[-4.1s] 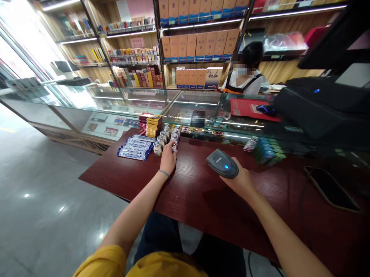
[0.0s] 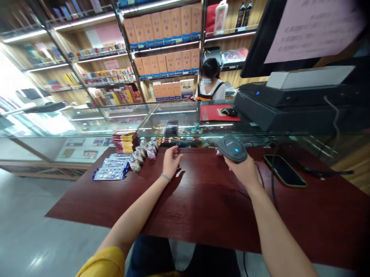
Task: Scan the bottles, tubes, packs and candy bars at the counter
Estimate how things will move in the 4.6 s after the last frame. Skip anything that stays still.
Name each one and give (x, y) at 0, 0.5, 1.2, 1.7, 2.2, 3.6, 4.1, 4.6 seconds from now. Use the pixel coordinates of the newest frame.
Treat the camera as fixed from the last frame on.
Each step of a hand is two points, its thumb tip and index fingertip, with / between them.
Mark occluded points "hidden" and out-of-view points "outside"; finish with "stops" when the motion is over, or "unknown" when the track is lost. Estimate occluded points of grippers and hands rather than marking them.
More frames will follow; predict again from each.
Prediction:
gray handheld barcode scanner: hidden (207, 161) (199, 171) (193, 179) (197, 172) (261, 143) hidden hidden
small bottle with pink label: (151, 152) (150, 152) (164, 155) (167, 160) (160, 158) (224, 155) stops
left hand: (181, 155)/(178, 147) (154, 155)/(147, 146) (160, 155)/(158, 148) (166, 158)/(169, 153) (160, 156)/(162, 154) (223, 160)/(222, 149) (225, 159)/(222, 149) (205, 158)/(201, 148)

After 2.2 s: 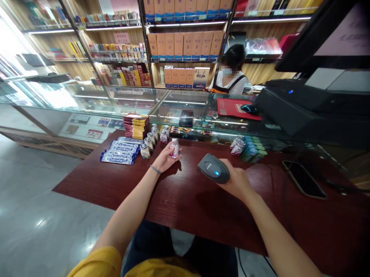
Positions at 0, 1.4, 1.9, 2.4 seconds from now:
gray handheld barcode scanner: (214, 168) (296, 148) hidden hidden
small bottle with pink label: (175, 148) (242, 154) stops
left hand: (175, 146)/(176, 144) (239, 160)/(240, 148) (242, 159)/(241, 148) (220, 154)/(218, 144)
right hand: (217, 177)/(216, 163) (279, 154)/(286, 149) unknown

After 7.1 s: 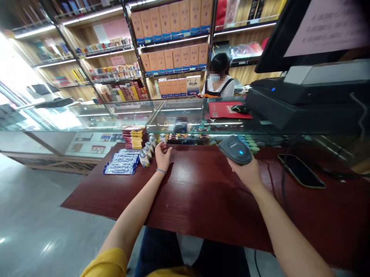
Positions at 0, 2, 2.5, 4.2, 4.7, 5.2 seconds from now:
gray handheld barcode scanner: (236, 150) hidden (236, 151) (286, 140) (218, 154) (197, 170)
small bottle with pink label: (164, 145) (177, 153) (181, 153) (243, 166) stops
left hand: (171, 147)/(165, 142) (174, 150)/(176, 142) (181, 154)/(178, 144) (232, 167)/(223, 151) (153, 151)/(145, 146) (151, 161)/(138, 153)

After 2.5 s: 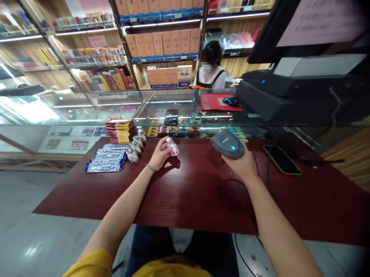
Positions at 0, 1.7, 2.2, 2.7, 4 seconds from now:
gray handheld barcode scanner: (228, 144) (275, 132) (210, 147) (188, 164) (184, 179)
small bottle with pink label: (172, 147) (233, 158) stops
small bottle with yellow-green label: (133, 155) (133, 155) (132, 154) (131, 154) (149, 159)
left hand: (172, 148)/(169, 137) (223, 160)/(215, 144) (141, 146)/(132, 140) (140, 156)/(125, 148) (146, 157)/(149, 152)
right hand: (220, 154)/(228, 142) (259, 139)/(264, 142) (204, 156)/(207, 148) (189, 172)/(190, 165) (190, 182)/(184, 173)

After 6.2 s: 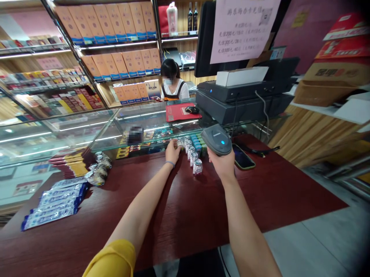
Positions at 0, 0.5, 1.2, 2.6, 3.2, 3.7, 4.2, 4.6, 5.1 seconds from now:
gray handheld barcode scanner: hidden (208, 143) (163, 178) (155, 194) (162, 183) (200, 152) (217, 141) (216, 142) (210, 143)
small bottle with yellow-green label: (96, 178) (96, 178) (94, 176) (116, 180) (118, 176) (147, 163) (178, 150) stops
left hand: (182, 146)/(178, 140) (163, 156)/(158, 149) (102, 178)/(82, 174) (108, 178)/(114, 171) (116, 178)/(112, 166) (149, 167)/(142, 154) (183, 154)/(177, 147) (183, 154)/(180, 146) (164, 158)/(157, 149)

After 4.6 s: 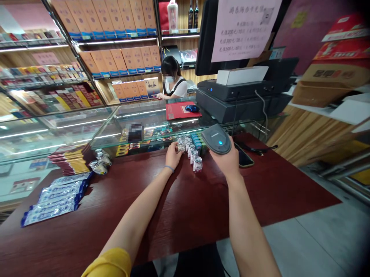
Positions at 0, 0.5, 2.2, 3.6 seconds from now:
gray handheld barcode scanner: (217, 139) (211, 141) (154, 190) (176, 165)
small bottle with yellow-green label: (99, 167) (99, 167) (116, 180) (118, 172)
left hand: (183, 152)/(180, 144) (165, 155)/(158, 147) (113, 179)/(117, 161) (123, 172)/(124, 162)
right hand: (210, 148)/(218, 140) (203, 150)/(209, 140) (162, 195)/(153, 182) (174, 175)/(176, 160)

